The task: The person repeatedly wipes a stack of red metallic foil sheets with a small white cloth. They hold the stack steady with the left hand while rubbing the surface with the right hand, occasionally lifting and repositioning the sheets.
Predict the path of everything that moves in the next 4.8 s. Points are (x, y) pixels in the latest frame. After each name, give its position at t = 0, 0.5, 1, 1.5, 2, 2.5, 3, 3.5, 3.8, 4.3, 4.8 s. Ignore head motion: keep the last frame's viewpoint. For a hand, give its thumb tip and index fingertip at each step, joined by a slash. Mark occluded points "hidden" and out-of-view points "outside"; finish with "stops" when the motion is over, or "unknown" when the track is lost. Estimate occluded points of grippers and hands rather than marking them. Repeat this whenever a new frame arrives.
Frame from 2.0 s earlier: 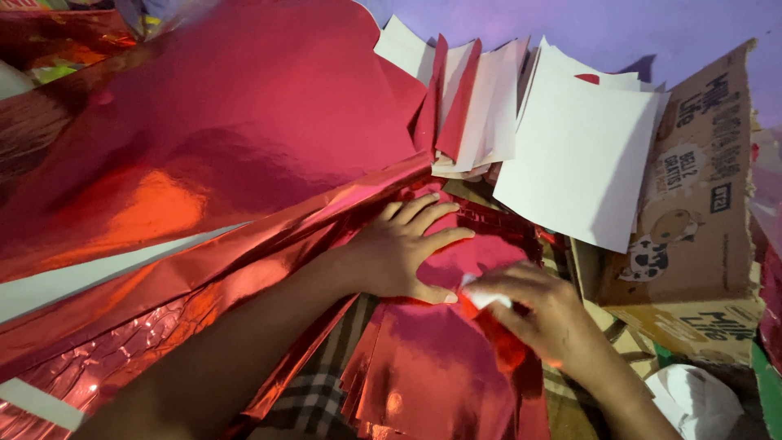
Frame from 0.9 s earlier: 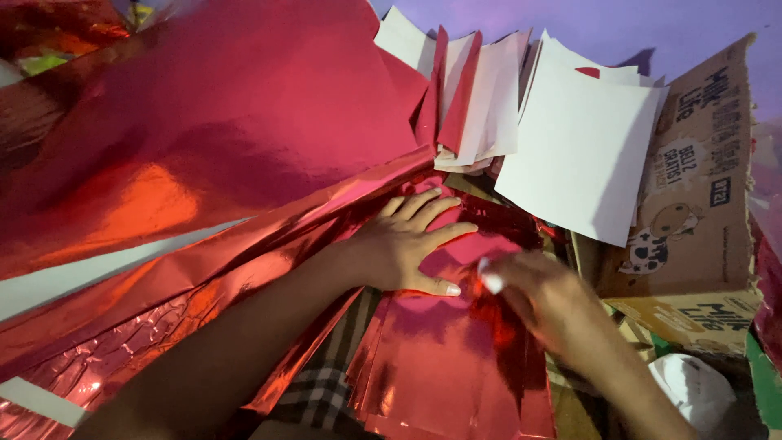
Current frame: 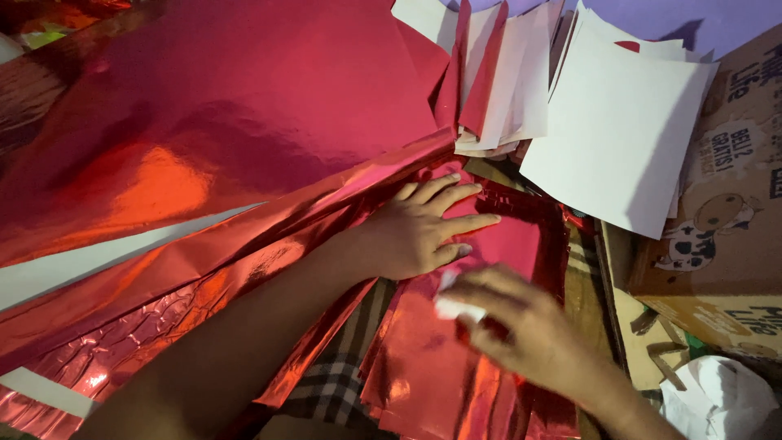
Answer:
small white cloth: (456, 303) (468, 304) (475, 250) (504, 224) (511, 256) outside (408, 387) (472, 360) (530, 252) (525, 248) (516, 244)
left hand: (472, 252)/(497, 216) (472, 249)/(498, 215) (473, 287)/(490, 208) (463, 313)/(487, 202) (477, 292)/(488, 202) (476, 293)/(488, 202) (476, 290)/(488, 199) (474, 287)/(487, 196) (478, 289)/(487, 199) (485, 289)/(494, 209) (481, 289)/(498, 209)
right hand: (466, 323)/(440, 296) (468, 324)/(455, 305) (484, 273)/(472, 245) (509, 259)/(501, 223) (524, 282)/(507, 256) outside (414, 418)/(407, 403) (480, 377)/(462, 374) (525, 268)/(529, 250) (513, 256)/(523, 243) (515, 257)/(515, 248)

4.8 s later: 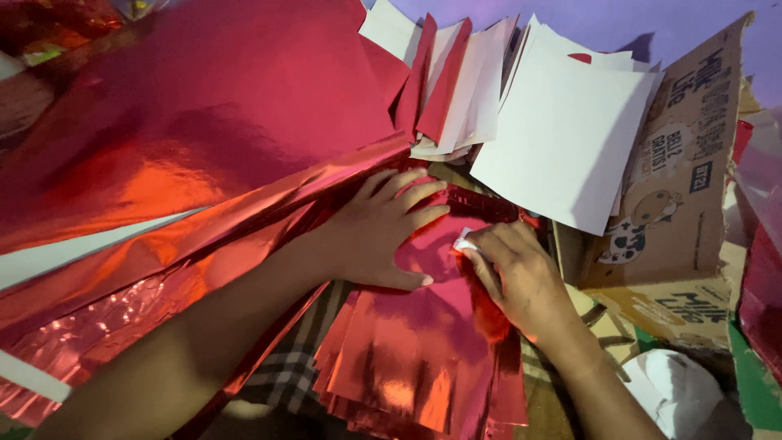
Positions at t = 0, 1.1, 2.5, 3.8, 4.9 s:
small white cloth: (464, 241) (483, 245) hidden (476, 246) (444, 228)
white-backed red foil sheet: (566, 134) (566, 134) (569, 120) (419, 300) (415, 284)
left hand: (430, 284)/(447, 209) (449, 276)/(474, 239) (433, 259)/(455, 236) (423, 231)/(457, 205) (426, 269)/(453, 212)
right hand: (463, 253)/(464, 245) (475, 259)/(481, 224) (535, 209)/(523, 189) (491, 267)/(464, 230) (457, 252)/(440, 235)

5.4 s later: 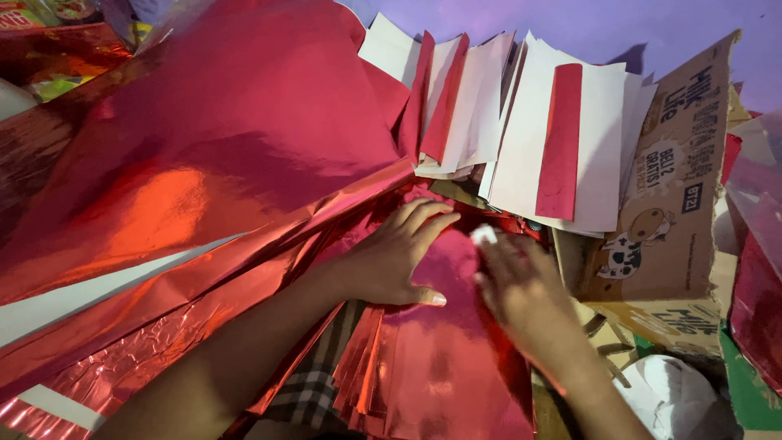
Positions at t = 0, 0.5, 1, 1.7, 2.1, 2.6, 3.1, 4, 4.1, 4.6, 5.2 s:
small white cloth: (484, 235) (464, 236) (439, 242) (422, 293) (447, 288) (385, 342) (495, 326) (473, 309) (468, 299) (425, 325) (474, 305)
left hand: (444, 304)/(456, 217) (440, 284)/(457, 215) (441, 281)/(458, 217) (446, 279)/(450, 232) (423, 249)/(460, 243) (450, 284)/(461, 246) (447, 282)/(473, 261) (446, 281)/(471, 258) (445, 278)/(468, 257) (443, 278)/(468, 256) (446, 277)/(468, 250)
right hand: (476, 280)/(478, 236) (464, 285)/(461, 236) (449, 289)/(435, 243) (428, 316)/(421, 297) (453, 305)/(450, 297) (403, 368)/(383, 345) (507, 346)/(485, 332) (482, 323)/(475, 309) (481, 311)/(467, 291) (439, 341)/(433, 327) (491, 327)/(473, 308)

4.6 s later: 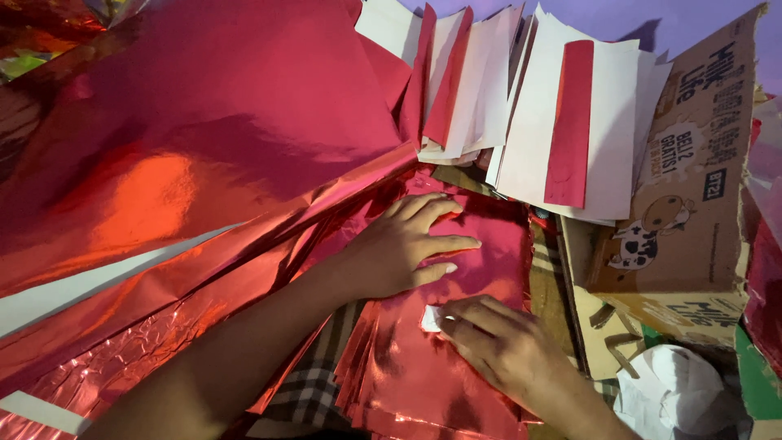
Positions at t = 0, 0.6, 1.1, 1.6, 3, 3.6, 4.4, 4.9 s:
small white cloth: (433, 319) (482, 297) (493, 298) (473, 320) (478, 413) (499, 229) (465, 257) (502, 250)
left hand: (450, 269)/(476, 246) (452, 268)/(476, 240) (452, 268)/(477, 239) (452, 269)/(478, 239) (454, 267)/(478, 245) (451, 250)/(473, 243) (415, 231)/(465, 216) (435, 237)/(463, 233)
right hand: (447, 336)/(441, 322) (500, 320)/(481, 300) (509, 327)/(488, 302) (489, 347)/(470, 326) (478, 419)/(502, 423) (504, 244)/(509, 238) (466, 271)/(468, 262) (521, 218)/(528, 187)

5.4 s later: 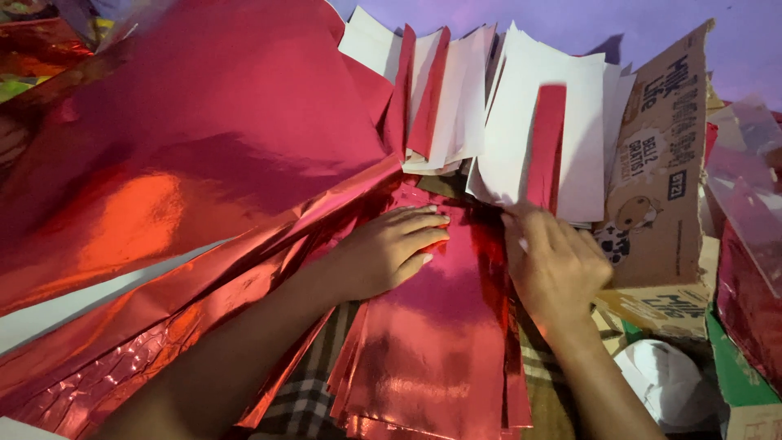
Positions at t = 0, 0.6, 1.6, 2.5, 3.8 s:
small white cloth: (523, 244) hidden (509, 285) (515, 272) (518, 297)
red foil sheet with folded edge: (544, 141) (469, 320) (415, 334) (413, 312) (418, 312)
left hand: (431, 255)/(448, 238) (418, 223)/(433, 218) (437, 247)/(446, 236) (430, 248)/(433, 204) (398, 247)/(453, 222)
right hand: (512, 213)/(524, 223) (576, 301)/(552, 279) (463, 287)/(451, 276) (471, 261)/(463, 238) (481, 308)/(466, 322)

